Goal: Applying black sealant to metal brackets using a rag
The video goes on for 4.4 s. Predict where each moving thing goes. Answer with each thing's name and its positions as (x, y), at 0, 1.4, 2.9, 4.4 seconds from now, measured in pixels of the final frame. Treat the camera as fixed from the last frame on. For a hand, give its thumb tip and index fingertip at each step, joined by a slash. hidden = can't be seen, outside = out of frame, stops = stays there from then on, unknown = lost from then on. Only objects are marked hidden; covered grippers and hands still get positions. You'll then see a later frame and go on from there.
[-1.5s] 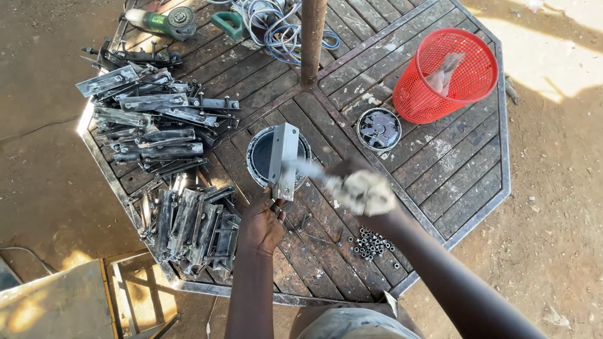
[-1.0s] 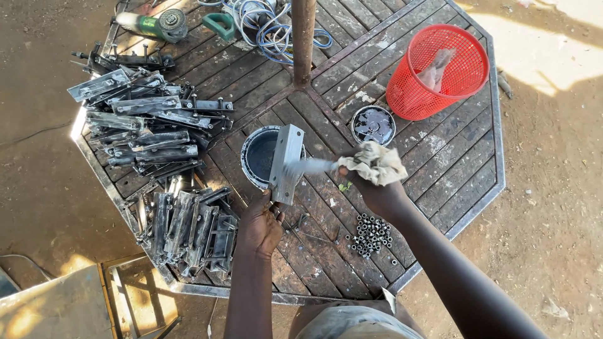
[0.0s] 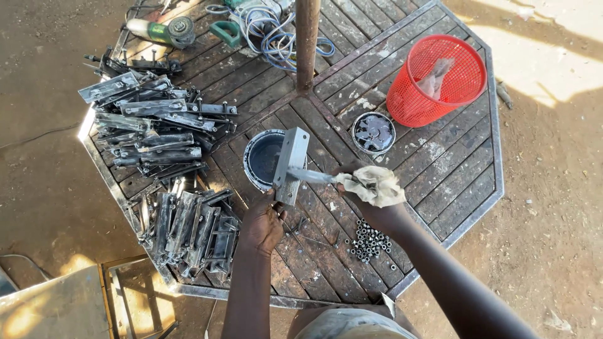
paintbrush with grey-coated bristles: (314, 176) (418, 212) (347, 220) (397, 188)
off-white rag: (374, 186) (467, 198) (411, 211) (456, 211)
metal angle bracket with holes: (291, 166) (363, 254) (330, 207) (320, 211)
left hand: (274, 189)/(275, 194) (339, 266)/(344, 273) (301, 219)/(307, 227) (297, 224)/(302, 223)
right hand: (339, 180)/(340, 175) (433, 203)/(436, 201) (374, 209)/(375, 215) (423, 198)/(420, 192)

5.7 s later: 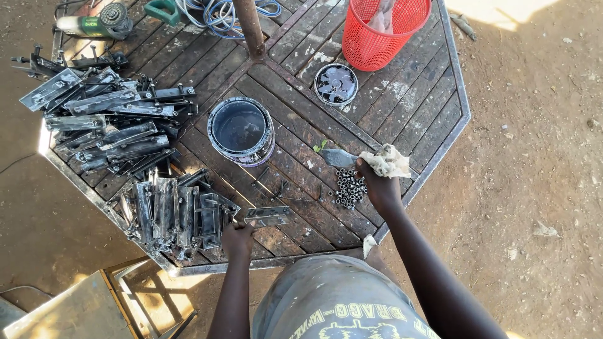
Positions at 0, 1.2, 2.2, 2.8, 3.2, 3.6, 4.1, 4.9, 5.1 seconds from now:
paintbrush with grey-coated bristles: (341, 158) (305, 172) (344, 147) (333, 136) (322, 147) (293, 158) (308, 143) (340, 111) (300, 141)
off-white rag: (387, 162) (343, 167) (402, 126) (393, 129) (365, 136) (326, 142) (356, 133) (379, 130) (341, 163)
metal angle bracket with holes: (267, 217) (300, 173) (301, 159) (303, 156) (306, 157) (302, 164) (304, 155) (295, 138) (294, 137)
left hand: (253, 224)/(247, 227) (283, 188)/(288, 194) (282, 177)/(285, 186) (280, 172)/(284, 180) (283, 172)/(285, 178) (291, 169)/(294, 177) (286, 168)/(287, 175) (280, 162)/(280, 167) (280, 162)/(278, 168)
right hand: (358, 160)/(359, 166) (321, 174)/(322, 167) (369, 131)/(373, 133) (351, 136)/(352, 144) (341, 150)/(338, 143) (312, 158)/(311, 151) (327, 148)/(323, 146) (349, 119)/(352, 116) (326, 146)/(328, 139)

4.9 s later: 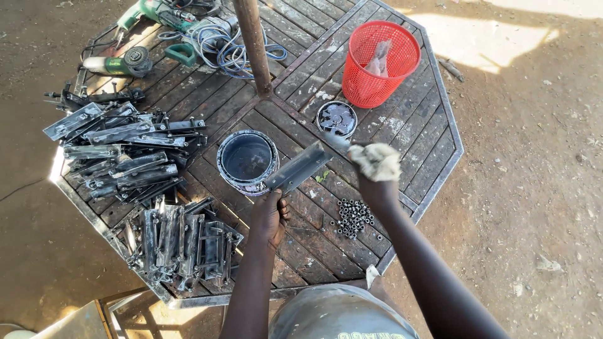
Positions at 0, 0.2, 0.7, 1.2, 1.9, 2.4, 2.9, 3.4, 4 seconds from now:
paintbrush with grey-coated bristles: (339, 144) (302, 172) (334, 156) (321, 167) (318, 168) (304, 187) (300, 184) (306, 174) (355, 140)
off-white rag: (376, 161) (341, 191) (386, 151) (366, 140) (367, 154) (334, 181) (351, 170) (361, 165) (409, 141)
metal angle bracket with holes: (298, 169) (296, 168) (294, 171) (301, 174) (301, 178) (306, 193) (307, 192) (309, 176) (297, 172)
left hand: (283, 191)/(283, 196) (283, 191)/(281, 197) (274, 192)/(273, 199) (276, 190)/(286, 192) (279, 190)/(285, 195) (296, 199)/(297, 210) (298, 198)/(297, 209) (291, 187)/(290, 193) (270, 190)/(274, 196)
right hand: (347, 151)/(350, 148) (327, 176)/(329, 169) (349, 150)/(353, 157) (339, 148)/(342, 157) (330, 163)/(334, 159) (332, 198)/(336, 188) (320, 185)/(312, 180) (327, 176)/(324, 168) (372, 138)/(373, 148)

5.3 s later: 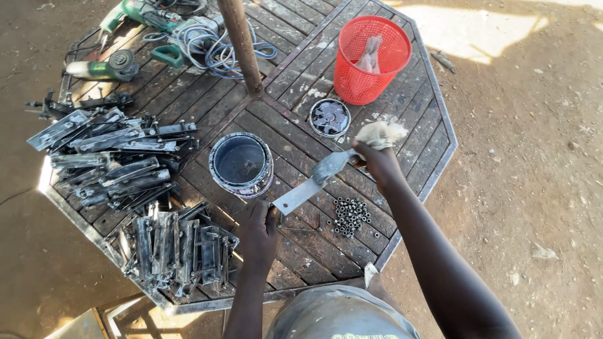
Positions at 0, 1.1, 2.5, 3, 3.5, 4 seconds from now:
paintbrush with grey-coated bristles: (333, 165) (244, 139) stops
off-white rag: (381, 135) (281, 145) (280, 154) stops
metal angle bracket with holes: (301, 193) (240, 225) (213, 242) (231, 201) (269, 168) (265, 164)
metal plate with two long bolts: (300, 228) (300, 228) (265, 210) (293, 216) (321, 166) (314, 162)
left hand: (272, 208)/(272, 214) (224, 249)/(229, 251) (221, 269)/(226, 275) (249, 231)/(249, 234) (284, 203)/(281, 206) (283, 204)/(278, 208)
right hand: (350, 142)/(354, 144) (267, 155)/(274, 152) (269, 228)/(272, 222) (299, 213)/(298, 220) (324, 170)/(318, 179) (319, 166)/(311, 175)

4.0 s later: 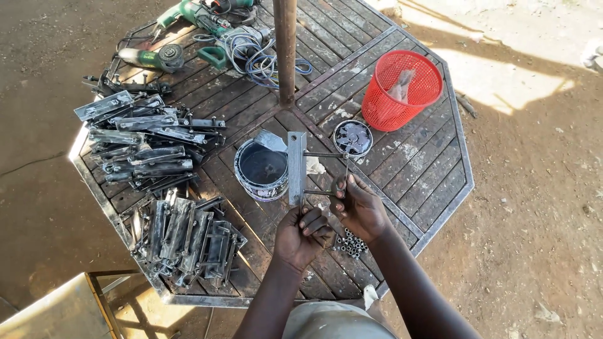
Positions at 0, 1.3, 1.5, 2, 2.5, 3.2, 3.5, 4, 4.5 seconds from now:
metal angle bracket with holes: (297, 169) (308, 173) (306, 174) (302, 182) (299, 194) (309, 189) (311, 196) (306, 210) (304, 217)
metal plate with two long bolts: (344, 174) (315, 179) (313, 180) (309, 181) (310, 182) (312, 184) (311, 201) (310, 227) (309, 237)
left hand: (306, 210)/(302, 212) (308, 211)/(307, 218) (308, 211)/(308, 219) (304, 208)/(307, 217) (302, 211)/(309, 218) (295, 196)/(291, 198) (304, 194)/(298, 193) (309, 218)/(302, 237) (306, 221)/(320, 240)
right hand: (349, 179)/(341, 186) (323, 183)/(327, 180) (324, 185)/(325, 181) (291, 204)/(311, 145) (292, 200)/(307, 146) (308, 195)/(328, 189) (317, 205)/(323, 217) (310, 215)/(311, 236) (307, 225)/(302, 243)

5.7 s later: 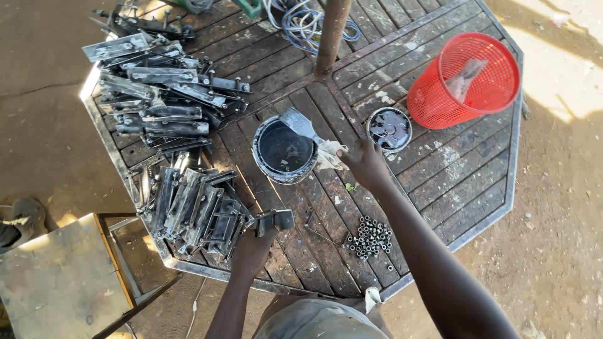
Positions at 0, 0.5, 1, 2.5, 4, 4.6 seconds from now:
paintbrush with grey-coated bristles: (301, 124) (300, 122) (292, 122) (313, 151) (332, 200) (333, 200)
off-white rag: (331, 154) (331, 146) (318, 112) (358, 141) (374, 213) (376, 211)
metal angle bracket with holes: (276, 221) (269, 215) (266, 214) (274, 206) (287, 179) (292, 178)
metal plate with two long bolts: (261, 225) (253, 219) (252, 219) (270, 204) (288, 173) (292, 173)
left hand: (278, 228)/(259, 233) (268, 221)/(252, 234) (261, 220)/(249, 229) (276, 224)/(249, 208) (291, 208)/(261, 167) (297, 206)/(266, 170)
right hand: (336, 156)/(354, 146) (328, 140)/(332, 145) (313, 113)/(309, 100) (353, 135)/(352, 134) (377, 204)/(372, 207) (378, 203)/(372, 208)

